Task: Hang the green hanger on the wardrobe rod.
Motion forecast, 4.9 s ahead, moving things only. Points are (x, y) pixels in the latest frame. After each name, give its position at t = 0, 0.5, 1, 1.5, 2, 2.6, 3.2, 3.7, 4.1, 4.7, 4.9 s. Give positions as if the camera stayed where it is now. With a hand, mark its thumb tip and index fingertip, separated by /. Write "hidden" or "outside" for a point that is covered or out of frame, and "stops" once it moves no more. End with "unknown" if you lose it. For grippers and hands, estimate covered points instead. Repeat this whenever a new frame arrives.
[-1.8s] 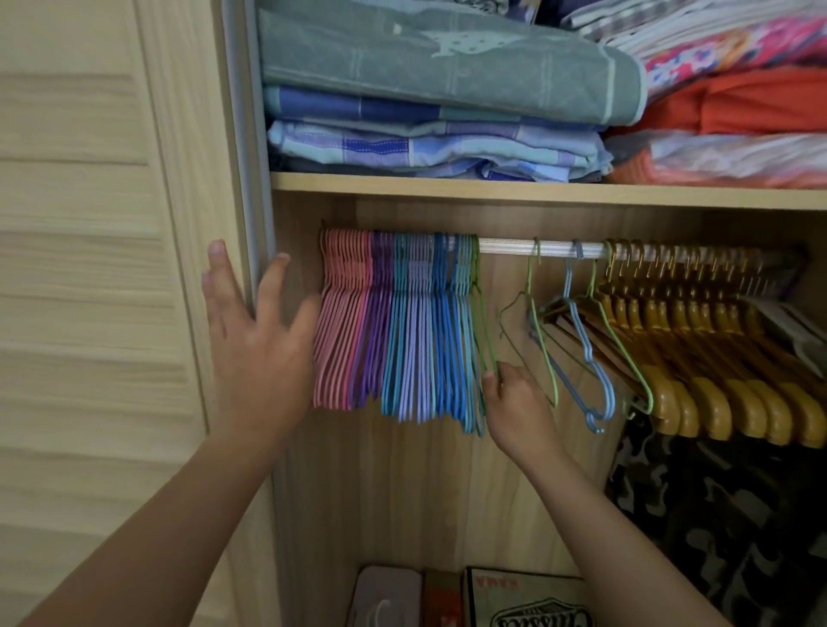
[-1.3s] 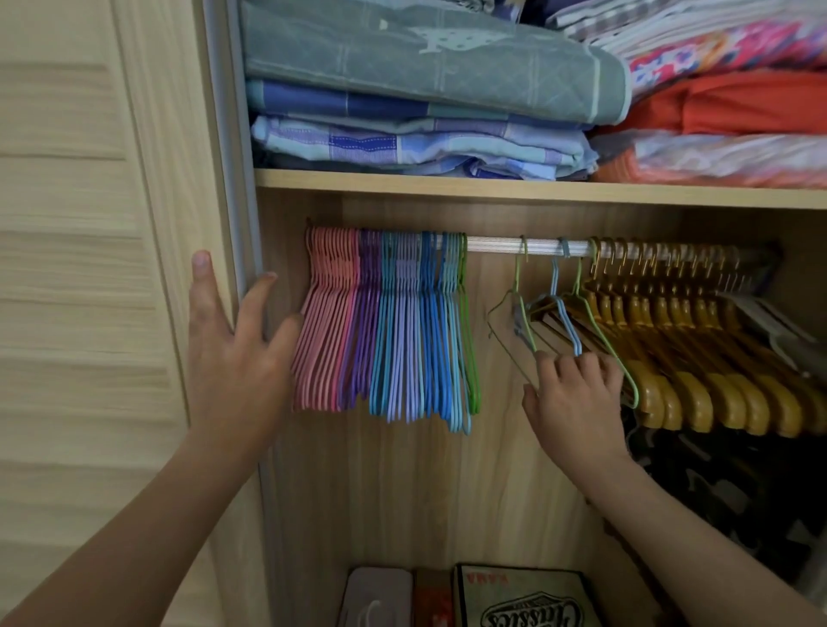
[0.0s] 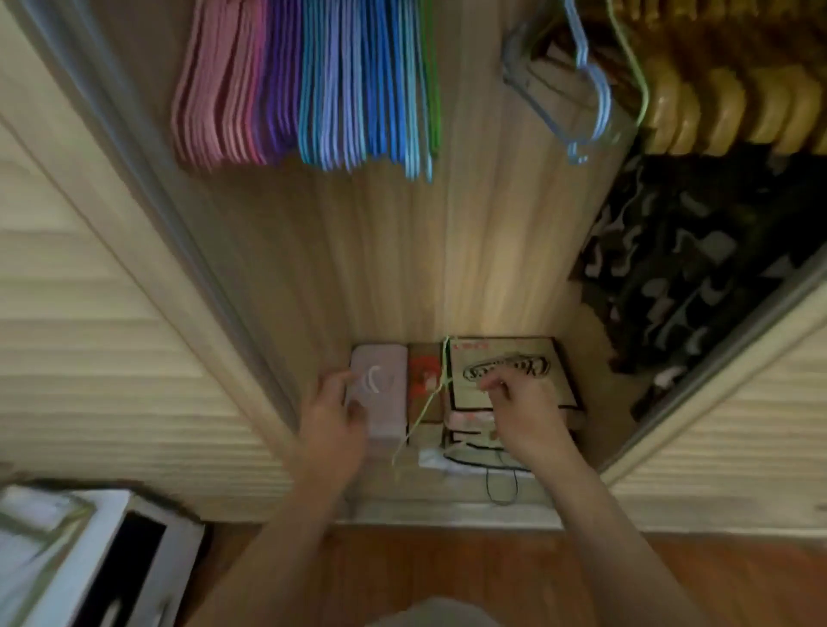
light green wire hanger: (446, 401) (447, 479) (391, 442) (414, 414) (503, 282) (489, 32) (447, 79) (442, 101) stops
light green wire hanger: (627, 65) (627, 65) (627, 65) (627, 65) (627, 65) (627, 65) (627, 65) (611, 57) (612, 48) (591, 29) (566, 72)
left hand: (346, 395)/(351, 374) (386, 508)/(388, 523) (413, 460)/(431, 466) (470, 419)/(481, 416) (354, 284)/(352, 239) outside outside outside outside outside outside
right hand: (494, 376)/(475, 384) (563, 416)/(536, 419) (567, 425)/(562, 411) (487, 462)/(477, 488) (543, 335)/(519, 351) (517, 20)/(493, 58) (448, 73)/(461, 43) (651, 107)/(680, 80) (665, 98)/(667, 93) outside outside

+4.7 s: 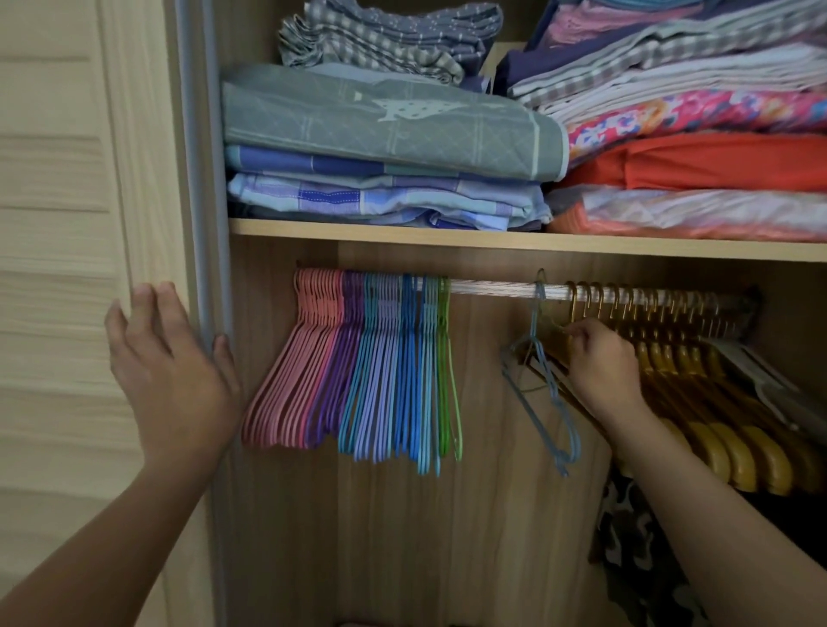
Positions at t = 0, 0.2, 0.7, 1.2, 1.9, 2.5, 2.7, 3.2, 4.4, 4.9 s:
light green wire hanger: (558, 359) (544, 384) (531, 586) outside outside outside outside (493, 387) (458, 382) (458, 382)
left hand: (213, 334)/(156, 286) (213, 334)/(157, 286) (278, 550)/(237, 483) outside outside outside outside (232, 384)/(205, 309) (218, 363)/(195, 302) (217, 364)/(195, 305)
right hand: (580, 334)/(569, 330) (582, 358)/(568, 353) (578, 585)/(551, 576) outside outside outside outside (525, 448)/(496, 444) (556, 430)/(558, 418) (555, 429)/(578, 419)

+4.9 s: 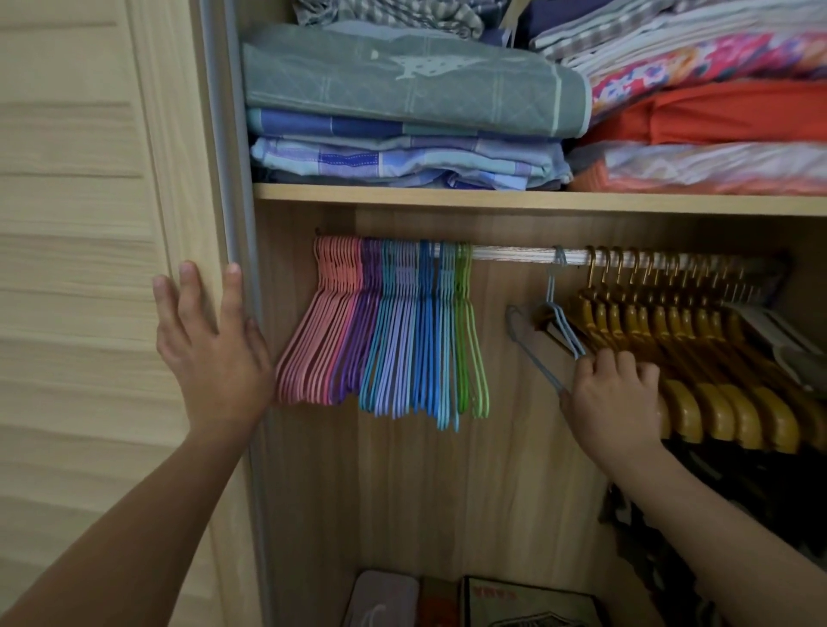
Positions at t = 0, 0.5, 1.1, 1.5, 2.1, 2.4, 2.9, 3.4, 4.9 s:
light blue wire hanger: (556, 343) (547, 349) (547, 337) (528, 377) outside outside outside outside (496, 339)
left hand: (248, 323)/(227, 266) (246, 322)/(225, 267) (247, 324)/(226, 267) (245, 316)/(226, 258) outside outside outside outside (395, 249)/(380, 170)
right hand: (570, 388)/(592, 379) (609, 398)/(607, 384) (587, 336)/(581, 339) (541, 331)/(536, 326) outside outside outside outside (519, 342)/(510, 366)

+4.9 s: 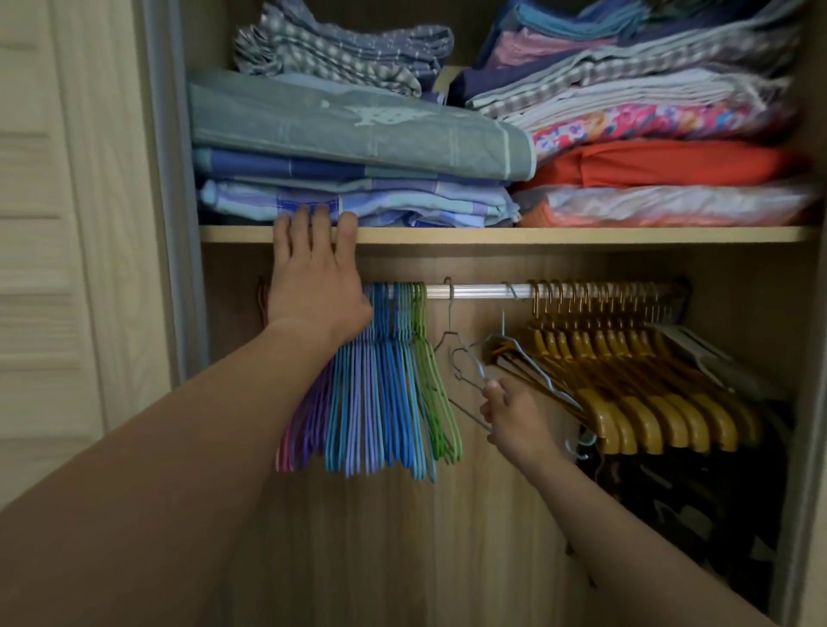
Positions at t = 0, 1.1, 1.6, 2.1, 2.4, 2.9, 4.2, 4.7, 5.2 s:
light blue wire hanger: (470, 372) (459, 399) stops
light blue wire hanger: (532, 375) (513, 372) (513, 381) (491, 380) (482, 509) outside (532, 551) (509, 381) (475, 373)
left hand: (361, 288)/(341, 210) (422, 285)/(397, 209) (418, 282)/(395, 211) (414, 291)/(398, 210) (432, 293)/(402, 208) outside (462, 502)/(467, 477) (413, 289)/(416, 205) (422, 294)/(419, 209)
right hand: (489, 374)/(483, 400) (567, 421)/(565, 382) (539, 409)/(547, 410) (518, 350)/(515, 368) (515, 455)/(516, 480) outside (582, 593)/(569, 621) (543, 407)/(530, 431) (492, 403)/(492, 424)

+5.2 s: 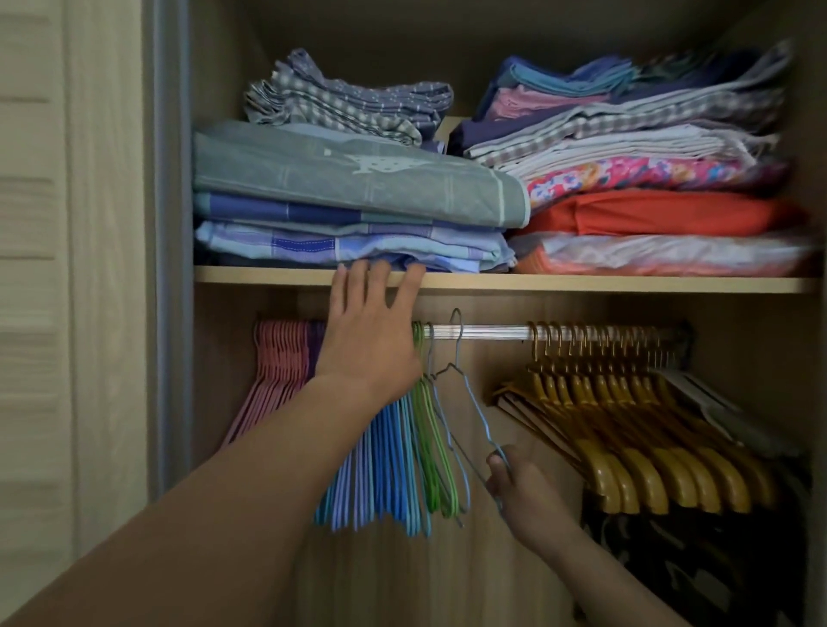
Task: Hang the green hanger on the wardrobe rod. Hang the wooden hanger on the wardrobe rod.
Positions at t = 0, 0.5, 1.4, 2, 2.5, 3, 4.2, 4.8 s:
light blue wire hanger: (470, 420) (455, 434) (454, 457) stops
wooden hanger: (562, 427) (562, 427) (561, 416) (538, 384) (476, 408) (457, 438) stops
wooden hanger: (583, 429) (583, 429) (583, 429) (583, 429) (583, 429) (561, 419) (534, 491) outside
left hand: (416, 338)/(414, 253) (418, 340)/(413, 254) (431, 338)/(427, 270) (434, 335)/(425, 266) (435, 336)/(428, 267) (434, 335)/(421, 268) (441, 327)/(426, 244) unknown
right hand: (489, 452)/(489, 476) (459, 448)/(453, 476) (583, 484)/(583, 407) (551, 390)/(543, 372) (497, 435)/(484, 407) (546, 503)/(553, 437) (549, 463)/(536, 463) outside

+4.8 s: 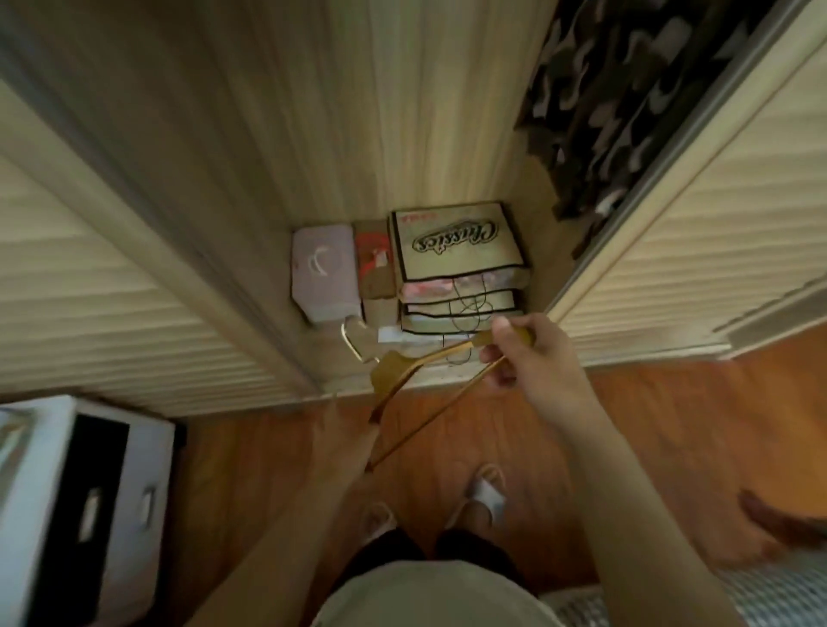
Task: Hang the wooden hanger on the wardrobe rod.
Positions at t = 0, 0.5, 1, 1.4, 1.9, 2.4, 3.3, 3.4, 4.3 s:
wooden hanger: (420, 375) (369, 382) (381, 342) (496, 41) outside outside outside stops
right hand: (496, 315)/(494, 329) (498, 361)/(500, 343) (403, 391)/(402, 370) (525, 130)/(515, 149) outside outside outside outside outside

